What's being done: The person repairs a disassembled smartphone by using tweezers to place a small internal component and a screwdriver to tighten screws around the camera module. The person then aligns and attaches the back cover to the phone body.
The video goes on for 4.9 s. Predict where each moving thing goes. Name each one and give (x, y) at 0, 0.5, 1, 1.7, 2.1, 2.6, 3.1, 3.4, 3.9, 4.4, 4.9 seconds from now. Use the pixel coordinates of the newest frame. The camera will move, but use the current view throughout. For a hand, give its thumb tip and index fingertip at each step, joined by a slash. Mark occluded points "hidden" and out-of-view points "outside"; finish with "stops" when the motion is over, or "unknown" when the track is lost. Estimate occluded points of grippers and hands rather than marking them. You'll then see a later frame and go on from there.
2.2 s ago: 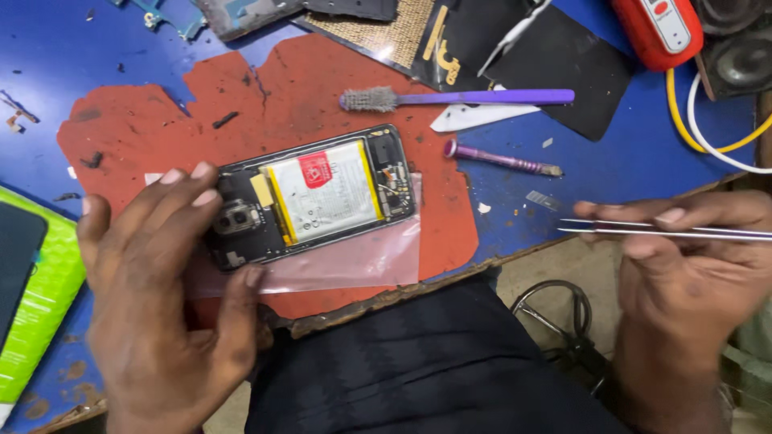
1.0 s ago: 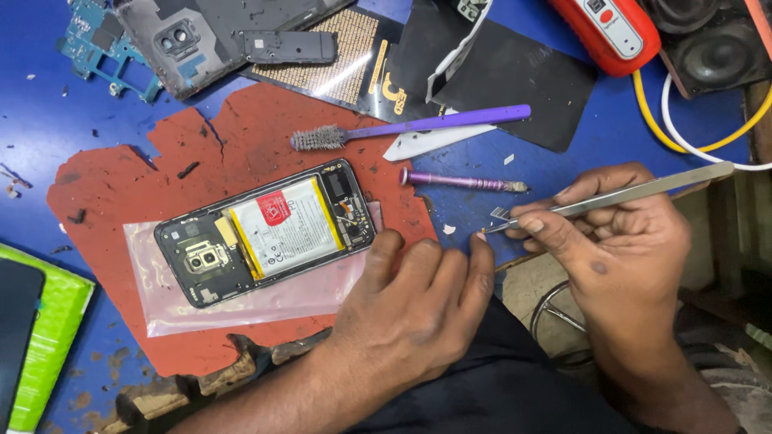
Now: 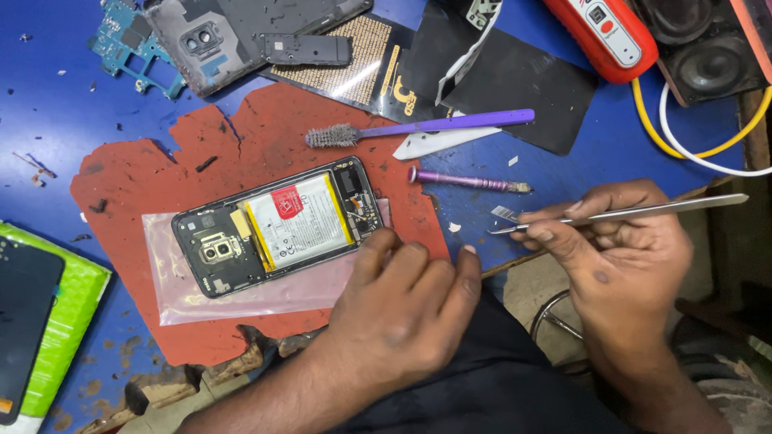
long metal tweezers: (620, 215) (596, 226) (555, 252) (453, 295) (443, 297) (444, 284) (392, 309) (367, 318) (369, 332) (375, 321) (374, 323)
tiny phone component: (489, 233) (454, 260) hidden hidden hidden hidden (265, 294) (247, 290) (257, 288) hidden hidden
left hand: (458, 292)/(467, 253) (455, 273)/(454, 253) (401, 280)/(397, 272) (319, 314)/(304, 299) (318, 320)/(301, 299) (308, 319)/(290, 303) (220, 329)/(202, 308) (223, 337)/(213, 307) (223, 340)/(212, 309) (235, 338)/(221, 307) (239, 338)/(224, 304)
right hand: (545, 218)/(577, 206) (512, 237)/(551, 230) (473, 274)/(501, 250) (384, 296)/(404, 282) (375, 299)/(393, 283) (378, 290)/(398, 276) (331, 308)/(335, 300) (312, 307)/(314, 300) (313, 318)/(317, 310) (322, 311)/(319, 298) (322, 318)/(318, 304)

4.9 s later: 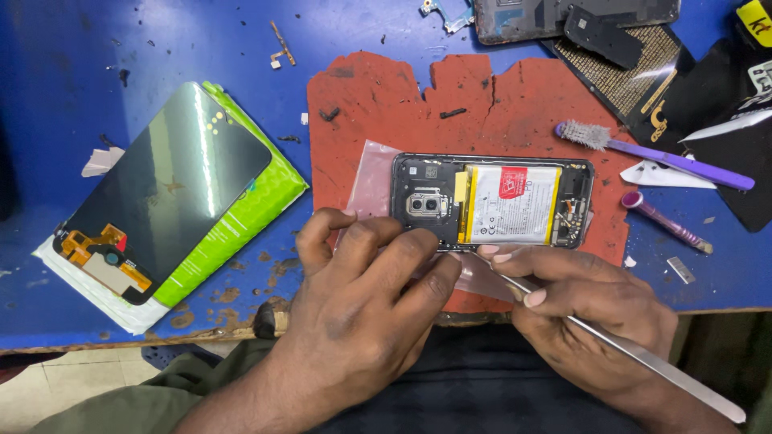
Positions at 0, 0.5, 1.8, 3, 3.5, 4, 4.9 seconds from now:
long metal tweezers: (609, 339) (622, 327) (581, 349) (588, 335) stops
left hand: (434, 297)/(450, 258) (441, 288)/(452, 254) (443, 279)/(443, 250) (442, 271)/(449, 238) (452, 282)/(465, 239) (461, 259)/(466, 234) (442, 277)/(462, 242)
right hand: (507, 304)/(537, 294) (513, 294)/(545, 291) (494, 291)/(529, 299) (498, 289)/(540, 281) stops

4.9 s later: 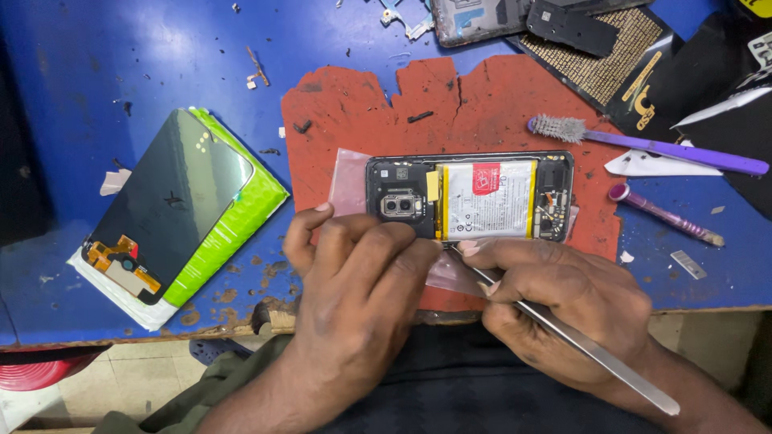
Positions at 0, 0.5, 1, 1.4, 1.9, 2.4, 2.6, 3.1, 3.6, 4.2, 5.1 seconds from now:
long metal tweezers: (563, 330) (569, 325) (567, 318) (565, 322) (577, 313) (580, 308) (579, 313) (569, 321) (562, 323) (576, 308) (583, 283)
left hand: (417, 276)/(431, 241) (415, 279)/(424, 248) (414, 279)/(423, 249) (416, 285)/(427, 253) (417, 282)/(430, 250) (416, 281)/(428, 251) (416, 280)/(428, 250) (417, 283)/(426, 250) (415, 282)/(427, 250) (416, 288)/(428, 258) (421, 296)/(432, 260)
right hand: (479, 287)/(514, 275) (483, 285)/(510, 283) (481, 283)/(510, 284) (480, 288)/(512, 287) (488, 288)/(511, 279) (491, 280)/(518, 269) (490, 286)/(509, 281) (484, 296)/(505, 292) (480, 292)/(505, 286) (489, 279)/(509, 275) (497, 266)/(521, 250)

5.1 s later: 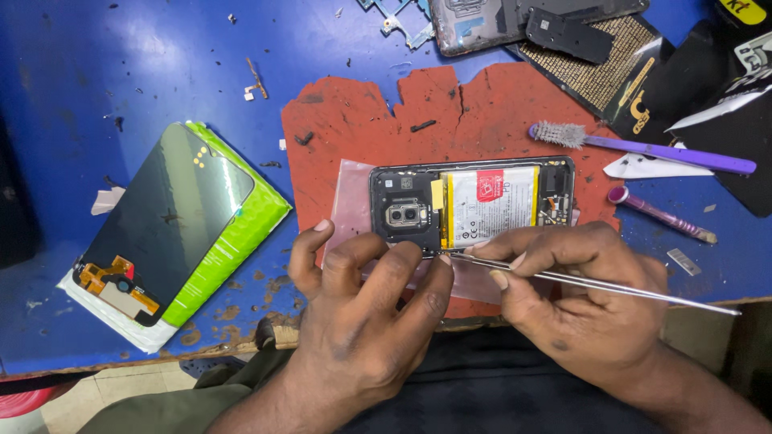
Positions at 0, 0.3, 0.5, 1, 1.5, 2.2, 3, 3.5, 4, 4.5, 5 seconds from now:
long metal tweezers: (595, 285) (597, 282) (599, 282) (595, 331) (588, 346) (567, 356) (559, 357) (584, 342) (580, 342) (590, 330) (587, 330)
right hand: (506, 270)/(530, 253) (506, 271)/(530, 254) (507, 273)/(531, 254) (502, 298)/(519, 298) (492, 302)/(521, 300) (484, 310)/(524, 307) (481, 315)/(518, 307) (494, 307)/(519, 305) (489, 306)/(517, 300) (497, 299)/(516, 301) (499, 297)/(515, 299)

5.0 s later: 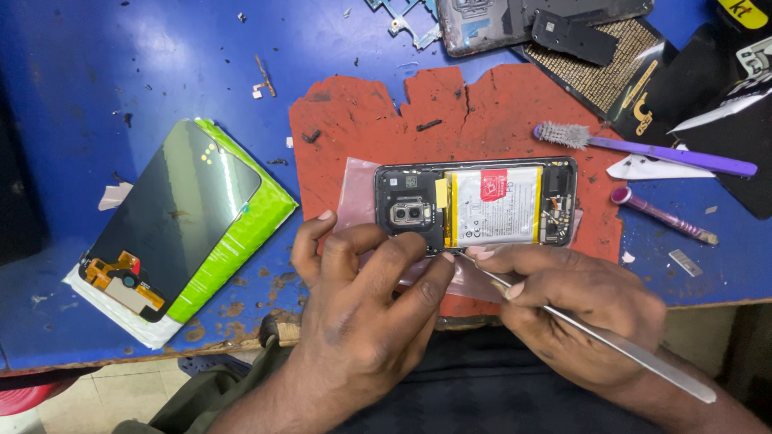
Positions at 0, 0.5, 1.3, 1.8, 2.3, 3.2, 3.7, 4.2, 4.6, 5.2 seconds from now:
opened smartphone body with exposed battery: (475, 205) (475, 205) (475, 205) (475, 205) (475, 205) (488, 195) (474, 203) (473, 201) (473, 205) (481, 205)
long metal tweezers: (586, 328) (593, 324) (591, 328) (578, 333) (583, 332) (645, 310) (690, 282) (684, 265) (694, 259) (697, 315)
left hand: (432, 291)/(447, 262) (418, 288)/(432, 253) (401, 263)/(397, 178) (402, 262)/(394, 175) (409, 261)/(397, 170) (448, 281)/(362, 123) (478, 223)/(428, 110) (474, 223)/(431, 112) (477, 228)/(438, 111) (453, 245)/(382, 88)
right hand: (500, 296)/(515, 297) (504, 297)/(520, 293) (496, 296)/(516, 293) (488, 296)/(521, 289) (497, 293)/(525, 290) (559, 223)/(594, 192) (556, 228)/(587, 173) (550, 224)/(580, 168) (553, 228)/(583, 175) (536, 250)/(565, 222)

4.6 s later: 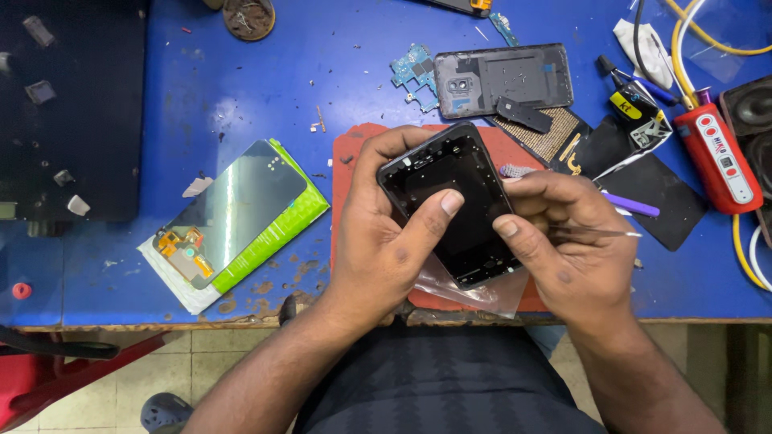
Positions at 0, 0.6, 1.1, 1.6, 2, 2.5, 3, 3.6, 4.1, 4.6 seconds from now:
opened smartphone body with exposed battery: (454, 206) (459, 208) (529, 196) (514, 225) (456, 246) (451, 240) stops
long metal tweezers: (585, 231) (596, 269) (605, 301) (589, 321) (486, 332) (517, 300) (531, 274) (532, 280) stops
left hand: (453, 199)/(431, 141) (440, 209)/(402, 129) (384, 271)/(400, 244) (394, 265)/(398, 250) (339, 232)/(337, 189) (397, 273)/(408, 191) (412, 280)/(400, 209) (413, 281)/(406, 202) (401, 274)/(403, 222) (413, 285)/(415, 268)
right hand: (504, 222)/(516, 186) (497, 243)/(511, 219) (568, 242)/(580, 220) (548, 264)/(561, 241) (485, 289)/(477, 264) (481, 299)/(489, 245) (496, 274)/(503, 222) (495, 280)/(502, 228) stops

